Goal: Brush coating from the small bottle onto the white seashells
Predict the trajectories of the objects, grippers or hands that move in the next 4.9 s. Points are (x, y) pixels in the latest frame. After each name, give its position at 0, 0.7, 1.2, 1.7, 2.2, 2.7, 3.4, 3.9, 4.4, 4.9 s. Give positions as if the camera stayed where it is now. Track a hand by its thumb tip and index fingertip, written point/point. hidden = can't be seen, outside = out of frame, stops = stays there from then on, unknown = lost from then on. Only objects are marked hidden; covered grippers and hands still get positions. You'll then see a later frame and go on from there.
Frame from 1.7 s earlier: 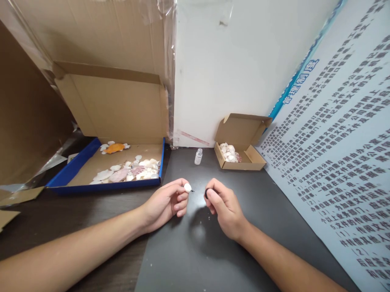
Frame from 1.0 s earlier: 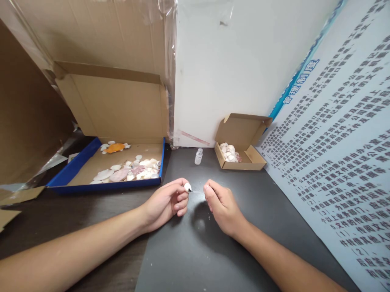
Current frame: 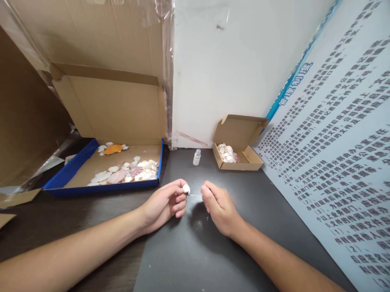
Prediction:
black bottle cap with brush: (202, 195) (204, 189) (204, 189) (208, 189) (207, 190) (209, 188) (209, 192) stops
left hand: (187, 192)/(185, 191) (187, 191)/(185, 191) (187, 192)/(185, 192) (186, 193)/(185, 192) (186, 192)/(185, 192) (186, 192)/(185, 193) (184, 195)/(180, 195) (110, 163)/(105, 168) unknown

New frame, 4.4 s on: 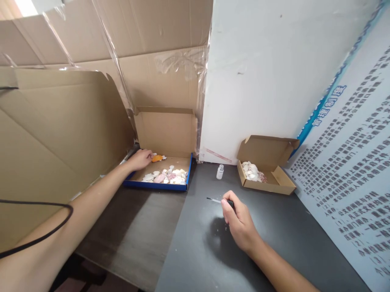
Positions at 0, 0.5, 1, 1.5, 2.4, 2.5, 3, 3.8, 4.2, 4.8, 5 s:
black bottle cap with brush: (227, 203) (227, 203) (225, 204) (224, 205) (222, 206) (223, 207) (242, 187) (242, 175) (251, 172) (246, 172) (242, 165)
small clear bottle: (220, 172) (220, 172) (220, 172) (220, 172) (220, 172) (220, 172) (220, 172) (221, 169) (225, 173) (229, 175) (228, 176)
right hand: (222, 200)/(225, 210) (221, 200)/(224, 210) (219, 201)/(223, 211) (219, 202)/(223, 212) (217, 203)/(221, 213) (217, 203)/(221, 212) (238, 185)/(239, 191) (238, 175)/(239, 176) (248, 172)/(246, 173) (243, 173)/(242, 175) (238, 164)/(238, 169)

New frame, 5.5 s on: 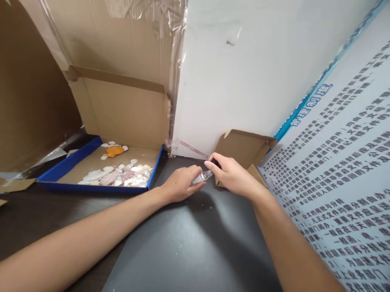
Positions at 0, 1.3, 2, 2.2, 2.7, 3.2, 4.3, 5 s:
black bottle cap with brush: (213, 167) (215, 164) (219, 160) (222, 157) (214, 160) hidden (216, 162) (223, 159)
small clear bottle: (202, 177) (201, 177) (199, 175) (199, 175) (196, 173) (195, 171) (197, 174) (192, 166)
left hand: (205, 183)/(198, 181) (204, 182)/(199, 180) (203, 180)/(199, 178) (202, 180)/(198, 178) (201, 177)/(196, 177) (200, 176)/(196, 175) (202, 178)/(198, 175) (196, 170)/(192, 171)
right hand: (206, 162)/(210, 171) (207, 160)/(212, 170) (212, 155)/(217, 166) (217, 152)/(220, 163) (209, 158)/(213, 165) unknown

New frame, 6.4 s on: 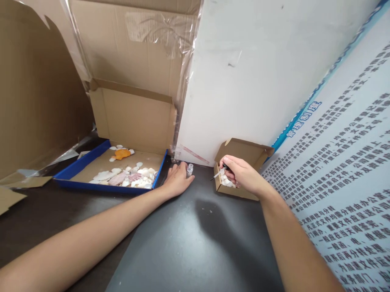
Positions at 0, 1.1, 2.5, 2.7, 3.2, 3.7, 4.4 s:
black bottle cap with brush: (224, 169) (212, 207) (208, 210) (207, 210) (203, 214) (208, 211) (206, 213)
left hand: (192, 175)/(187, 172) (185, 211)/(178, 212) (185, 210)/(178, 215) (185, 212)/(179, 217) (185, 218)/(178, 222) stops
right hand: (222, 159)/(221, 169) (208, 201)/(212, 208) (202, 208)/(203, 216) (201, 210)/(202, 215) (199, 215)/(199, 218) stops

